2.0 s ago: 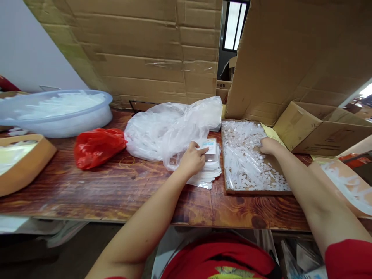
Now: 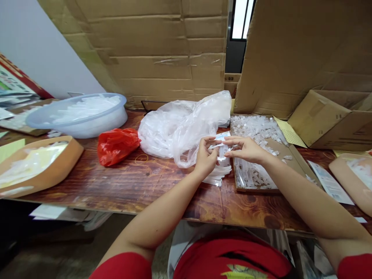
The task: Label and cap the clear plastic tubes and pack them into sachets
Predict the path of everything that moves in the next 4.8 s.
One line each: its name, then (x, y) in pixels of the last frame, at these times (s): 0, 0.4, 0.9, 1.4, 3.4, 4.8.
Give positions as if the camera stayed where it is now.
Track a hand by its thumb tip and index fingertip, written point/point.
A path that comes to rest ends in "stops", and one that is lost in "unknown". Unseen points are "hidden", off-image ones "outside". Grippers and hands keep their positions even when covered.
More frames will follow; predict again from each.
clear sachet with blue-white label: (221, 145) (231, 139) (316, 142) hidden (322, 164) (322, 164)
bunch of clear plastic tubes and caps: hidden hidden hidden hidden (266, 157) (224, 156)
left hand: (222, 147)/(214, 140) (225, 149)/(216, 142) (223, 153)/(224, 151) (219, 156)/(216, 150) (214, 147)/(214, 142) (218, 153)/(214, 140)
right hand: (223, 157)/(221, 144) (221, 148)/(225, 147) (306, 144)/(309, 146) unknown

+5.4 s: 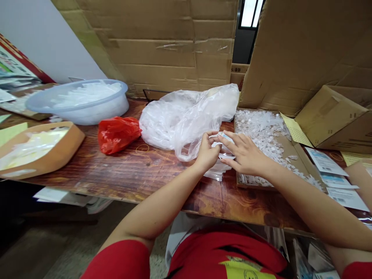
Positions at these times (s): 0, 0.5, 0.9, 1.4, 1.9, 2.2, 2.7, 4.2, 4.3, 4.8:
clear sachet with blue-white label: (224, 144) (226, 144) (233, 140) (330, 152) (324, 156) (321, 158) stops
clear sachet with blue-white label: hidden hidden hidden (219, 148) (219, 148) (219, 148) (220, 145) (224, 144) stops
bunch of clear plastic tubes and caps: hidden hidden hidden hidden hidden hidden (254, 139) (231, 147) (233, 146) (235, 148)
left hand: (221, 146)/(216, 134) (223, 146)/(216, 134) (232, 151)/(224, 135) (220, 152)/(218, 147) (220, 154)/(217, 145) (217, 158)/(218, 145) (220, 153)/(217, 152) (225, 142)/(219, 137) (226, 143)/(220, 137) (228, 145)/(221, 136)
right hand: (223, 157)/(218, 137) (231, 156)/(225, 143) (231, 145)/(234, 143) (325, 156)/(328, 155) (276, 127)/(269, 124) (264, 126)/(259, 127) (253, 137)/(253, 132) (225, 151)/(219, 135) (230, 152)/(227, 133) (236, 156)/(228, 141)

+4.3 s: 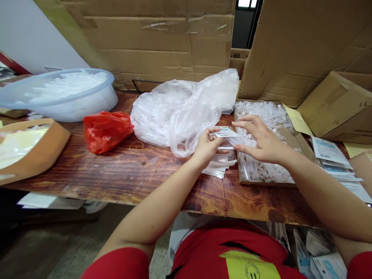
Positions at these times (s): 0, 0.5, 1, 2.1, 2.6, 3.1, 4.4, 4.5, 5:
clear sachet with blue-white label: (226, 138) (228, 137) (234, 136) hidden (327, 146) stops
clear sachet with blue-white label: hidden hidden hidden (220, 142) (220, 142) (218, 133) (228, 138) stops
bunch of clear plastic tubes and caps: hidden hidden hidden hidden (277, 115) (256, 140) (232, 141) (231, 142) hidden
left hand: (227, 137)/(220, 131) (229, 140)/(221, 131) (235, 145)/(226, 130) (217, 152)/(217, 140) (218, 149)/(217, 145) (210, 140)/(215, 135) (217, 137)/(211, 125) (218, 137)/(211, 126) (220, 139)/(213, 127)
right hand: (232, 147)/(228, 127) (238, 152)/(229, 136) (235, 140)/(240, 140) (277, 116)/(273, 110) (273, 117)/(268, 116) (258, 142)/(252, 137) (236, 146)/(229, 129) (237, 146)/(228, 130) (226, 146)/(225, 135)

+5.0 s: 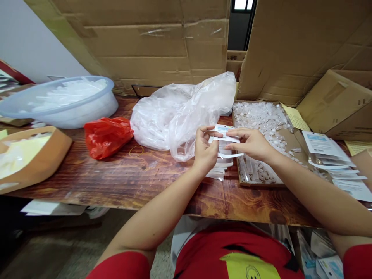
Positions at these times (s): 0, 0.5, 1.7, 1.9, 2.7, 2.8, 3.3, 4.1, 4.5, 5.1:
clear sachet with blue-white label: (226, 138) (269, 132) hidden hidden (324, 146) stops
clear sachet with blue-white label: hidden (222, 144) (222, 144) (221, 141) (221, 135) (223, 137) (222, 137) (230, 139) (240, 142) (245, 143)
bunch of clear plastic tubes and caps: hidden hidden hidden (279, 103) (245, 128) (244, 130) (232, 133) (234, 149) (241, 157) (245, 156)
left hand: (219, 141)/(212, 129) (229, 149)/(226, 137) (219, 155)/(216, 147) (221, 152)/(215, 152) (212, 141)/(216, 133) (213, 142)/(217, 132) (218, 142)/(209, 131) (228, 145)/(215, 131) (235, 151)/(226, 137) (239, 150)/(227, 136)
right hand: (225, 148)/(224, 137) (275, 138)/(274, 134) (280, 118)/(281, 113) (277, 110)/(277, 103) (245, 133)/(242, 129) (243, 133)/(242, 129) (230, 131)/(232, 128) (243, 157)/(236, 140) (241, 168)/(236, 143) (241, 167)/(237, 141)

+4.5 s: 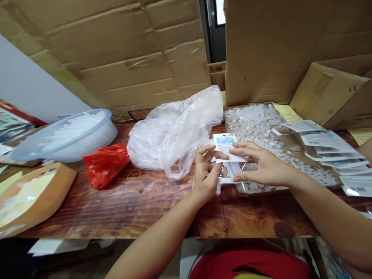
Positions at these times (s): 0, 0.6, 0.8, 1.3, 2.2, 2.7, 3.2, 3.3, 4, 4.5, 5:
clear sachet with blue-white label: (228, 153) (233, 153) (235, 153) (303, 120) (305, 125) (307, 128) stops
bunch of clear plastic tubes and caps: hidden hidden hidden hidden hidden (268, 134) (264, 159) (262, 159) (237, 144) (220, 159) (223, 161)
left hand: (224, 163)/(213, 149) (228, 162)/(215, 149) (232, 167)/(220, 152) (224, 163)/(222, 155) (210, 167)/(212, 152) (207, 169)/(209, 162) (208, 171)/(212, 160) (207, 171)/(212, 161) (208, 156)/(214, 151) (213, 158)/(214, 151) (214, 157)/(211, 152)
right hand: (233, 180)/(227, 153) (234, 179)/(227, 151) (233, 167)/(229, 150) (299, 132)/(304, 128) (264, 119)/(259, 119) (265, 133)/(263, 130) (268, 164)/(264, 165) (268, 164)/(264, 165) (250, 156)/(241, 161) (220, 169)/(222, 172) (225, 169)/(220, 144)

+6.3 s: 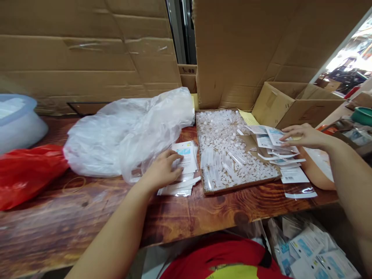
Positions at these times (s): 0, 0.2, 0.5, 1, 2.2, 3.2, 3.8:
clear sachet with blue-white label: (278, 139) (264, 138) stops
bunch of clear plastic tubes and caps: hidden hidden hidden (228, 108) (236, 157) (199, 152) (187, 162)
left hand: (182, 167)/(183, 159) (182, 169)/(183, 158) (180, 171)/(183, 157) (181, 169)/(182, 155) (182, 181)/(179, 161) (174, 159)/(179, 150) (181, 160)/(176, 150)
right hand: (279, 142)/(282, 139) (251, 119)/(254, 120) (226, 116)/(229, 113) (226, 117)/(225, 104) (242, 160)/(240, 157) (207, 155)/(202, 151) (187, 168)/(179, 157)

